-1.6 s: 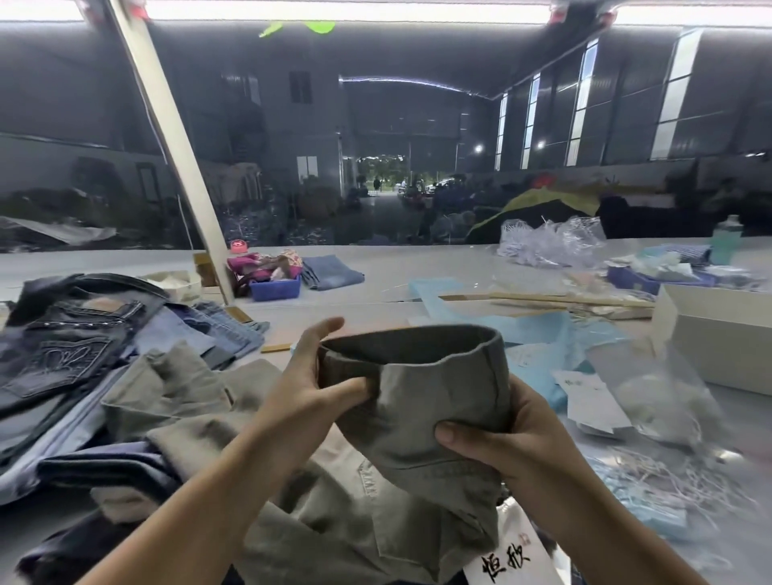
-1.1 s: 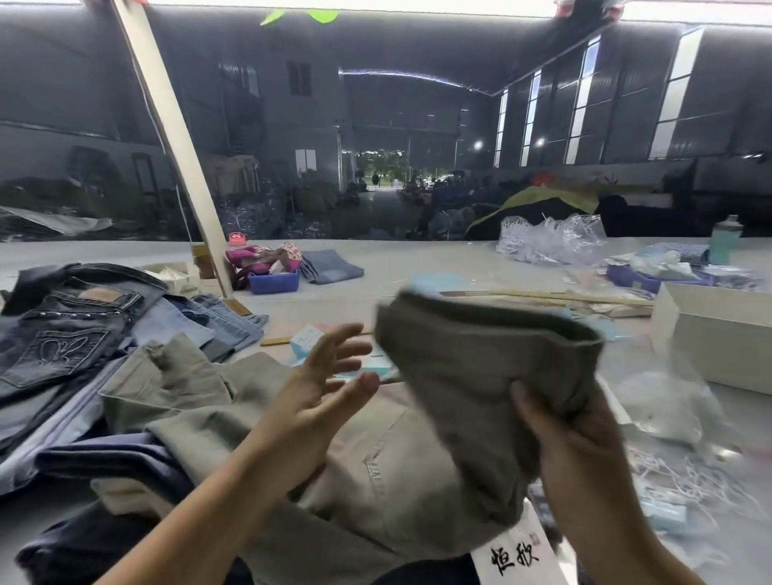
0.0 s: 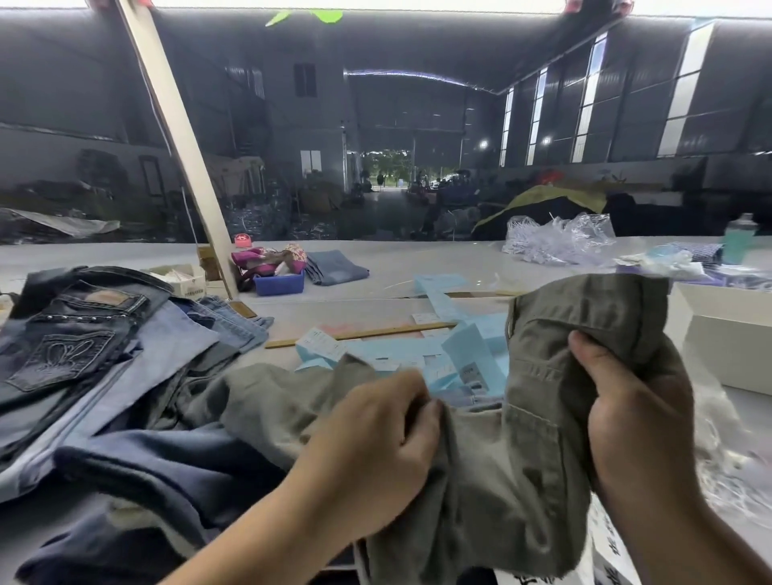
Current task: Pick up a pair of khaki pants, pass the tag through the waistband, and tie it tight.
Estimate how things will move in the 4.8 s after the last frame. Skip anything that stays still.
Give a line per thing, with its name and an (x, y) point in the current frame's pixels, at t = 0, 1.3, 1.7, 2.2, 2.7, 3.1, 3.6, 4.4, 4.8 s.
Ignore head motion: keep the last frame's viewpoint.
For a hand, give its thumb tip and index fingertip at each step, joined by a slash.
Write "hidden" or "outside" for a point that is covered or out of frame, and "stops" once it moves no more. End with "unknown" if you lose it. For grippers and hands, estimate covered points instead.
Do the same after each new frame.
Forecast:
khaki pants: (452, 464) (399, 463) (401, 478) (400, 481) (399, 478) (399, 491) (401, 469) (382, 484) (377, 498)
left hand: (444, 398)/(426, 428) (337, 411)/(345, 335) (421, 414)/(394, 445) (368, 355)/(349, 336) (376, 432)/(393, 407) (385, 469)/(421, 436) (343, 450)/(370, 394) (365, 379)/(362, 345) (384, 467)/(373, 412)
right hand: (574, 340)/(576, 318) (434, 445)/(429, 405) (470, 476)/(436, 394) (468, 489)/(478, 381) (441, 430)/(452, 439) (433, 439)/(379, 377) (458, 380)/(476, 388) (436, 459)/(432, 342) (440, 505)/(420, 425)

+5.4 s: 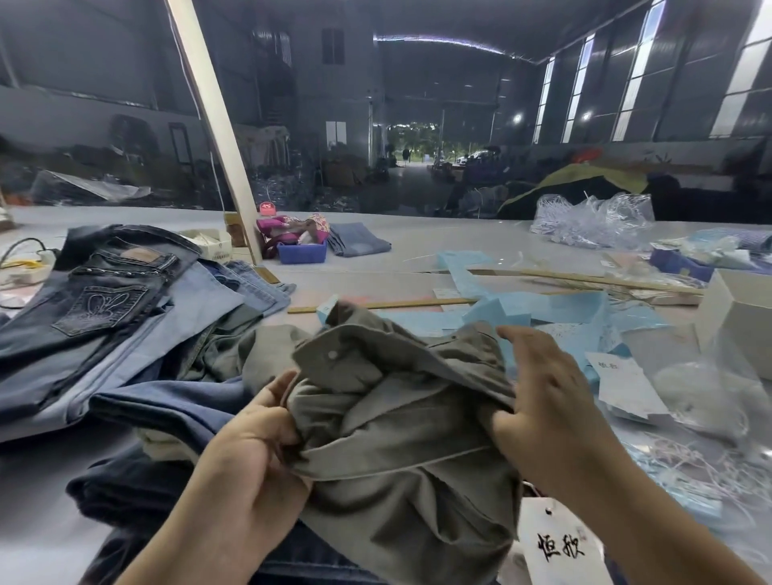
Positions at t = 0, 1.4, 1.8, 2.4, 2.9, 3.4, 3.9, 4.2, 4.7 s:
khaki pants: (398, 446) (427, 465) (432, 455) (415, 442) (393, 464) (385, 467) (377, 485) (377, 493) (385, 496)
left hand: (307, 427)/(307, 381) (465, 296)/(497, 323) (404, 349)/(412, 351) (378, 346)/(408, 284) (346, 315)/(355, 319) (370, 320)/(382, 333) (390, 377)/(382, 351) (382, 382)/(376, 352) (390, 405)/(388, 359)
right hand: (492, 402)/(481, 341) (436, 398)/(437, 306) (513, 378)/(523, 330) (463, 343)/(467, 302) (361, 348)/(394, 372) (394, 386)/(394, 394) (378, 410)/(387, 377) (383, 407)/(387, 413) (406, 413)/(416, 432)

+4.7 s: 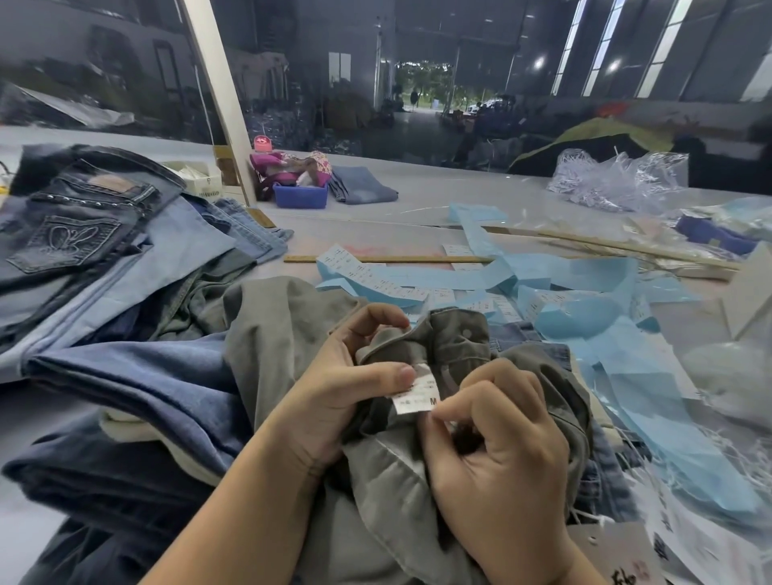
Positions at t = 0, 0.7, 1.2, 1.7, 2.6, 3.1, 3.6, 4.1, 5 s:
khaki pants: (386, 464) (391, 463) (393, 375) (376, 404) (421, 358) stops
mostly empty blue label strip: (480, 310) (480, 310) (480, 310) (480, 310) (480, 310) (480, 310) (480, 312) (468, 255) (465, 269)
left hand: (417, 390)/(414, 328) (417, 380)/(401, 323) (384, 199)/(358, 175) (508, 286)/(487, 308) (501, 292)/(496, 295) (456, 324)/(443, 300) (473, 334)/(463, 307) (479, 267)/(458, 267) (458, 263)/(433, 243)
right hand: (432, 396)/(445, 422) (441, 379)/(443, 408) (482, 410)/(560, 303) (462, 417)/(479, 335) (552, 335)/(556, 333) (509, 321)/(509, 313) (505, 321)/(510, 345) (475, 269)/(467, 266) (471, 318)/(483, 308)

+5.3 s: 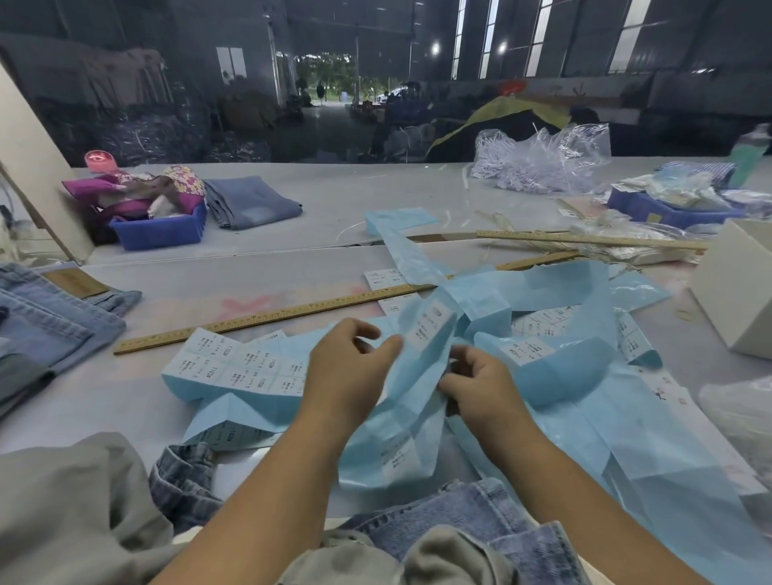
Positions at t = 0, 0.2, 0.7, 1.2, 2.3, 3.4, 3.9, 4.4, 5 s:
mostly empty blue label strip: (416, 356) (417, 357) (370, 341) (455, 326) (437, 331) (439, 363) (426, 378) (523, 361) (523, 361)
blue strip full of white labels: (241, 368) (241, 368) (241, 368) (241, 368) (241, 368) (241, 368) (237, 373) (321, 358) (309, 377)
short blue strip with white labels: (448, 364) (448, 364) (448, 364) (450, 416) (446, 417) (458, 463) stops
left hand: (403, 333)/(383, 329) (458, 407)/(427, 351) (318, 354)/(315, 332) (425, 366)/(412, 339) (442, 376)/(416, 329) (408, 414)/(425, 403) (332, 417)/(320, 401) (465, 386)/(472, 362) (434, 396)/(430, 355)
right hand: (434, 383)/(424, 359) (425, 367)/(417, 341) (469, 378)/(469, 389) (476, 443)/(478, 393) (459, 370)/(465, 345) (427, 381)/(447, 333) (433, 391)/(430, 358) (438, 339)/(421, 371) (435, 371)/(421, 376)

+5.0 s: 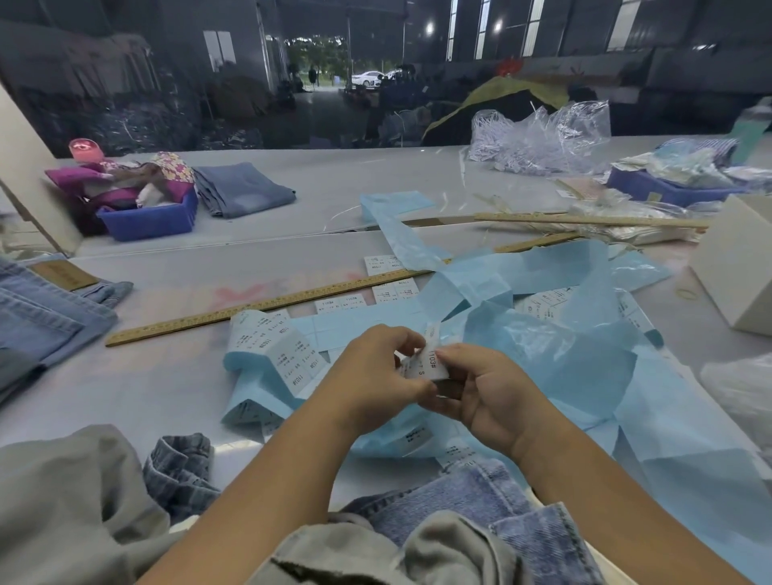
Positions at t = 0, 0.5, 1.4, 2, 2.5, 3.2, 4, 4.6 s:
blue strip full of white labels: (302, 362) (305, 365) (297, 362) (311, 366) (307, 368) (293, 380) (289, 376) (295, 372)
left hand: (433, 380)/(428, 338) (442, 387)/(438, 349) (440, 367)/(440, 363) (433, 380)/(441, 349) (437, 361)/(430, 359) (418, 356)/(410, 382) (409, 347)/(412, 360) (409, 349)/(416, 361)
right hand: (434, 354)/(419, 360) (440, 356)/(428, 362) (434, 354)/(421, 371) (470, 346)/(446, 341) (422, 357)/(422, 366) (419, 373)/(426, 337) (423, 369)/(435, 334) (432, 369)/(440, 334)

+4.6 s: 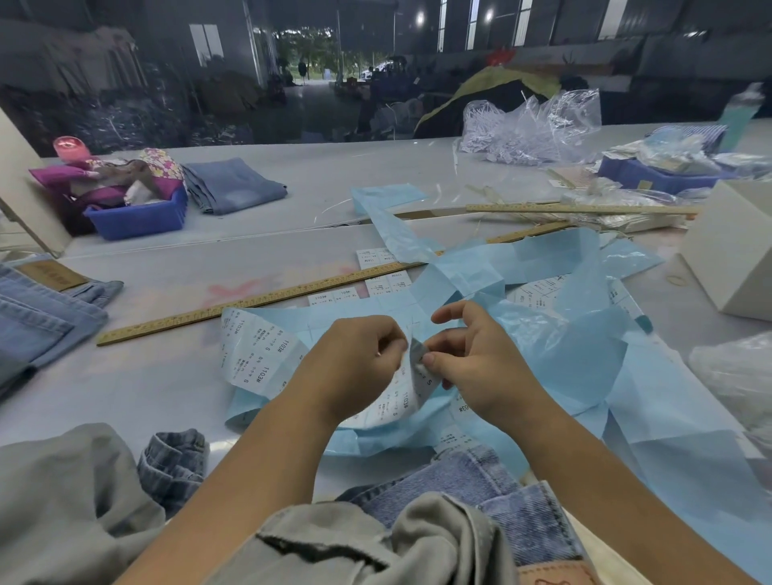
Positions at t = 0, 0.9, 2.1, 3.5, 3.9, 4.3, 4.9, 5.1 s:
blue strip full of white labels: (283, 364) (283, 366) (539, 366) stops
white hang tag: hidden hidden hidden outside outside (717, 409) outside outside
small white size sticker: (398, 352) (398, 345) (640, 330) outside outside (708, 412) outside outside
left hand: (400, 339)/(407, 352) (381, 331)/(384, 356) (600, 335)/(634, 331) outside outside/(705, 295) (701, 359)/(695, 358) outside outside
right hand: (424, 359)/(431, 324) (431, 356)/(425, 326) (709, 397)/(713, 391) outside outside outside outside outside

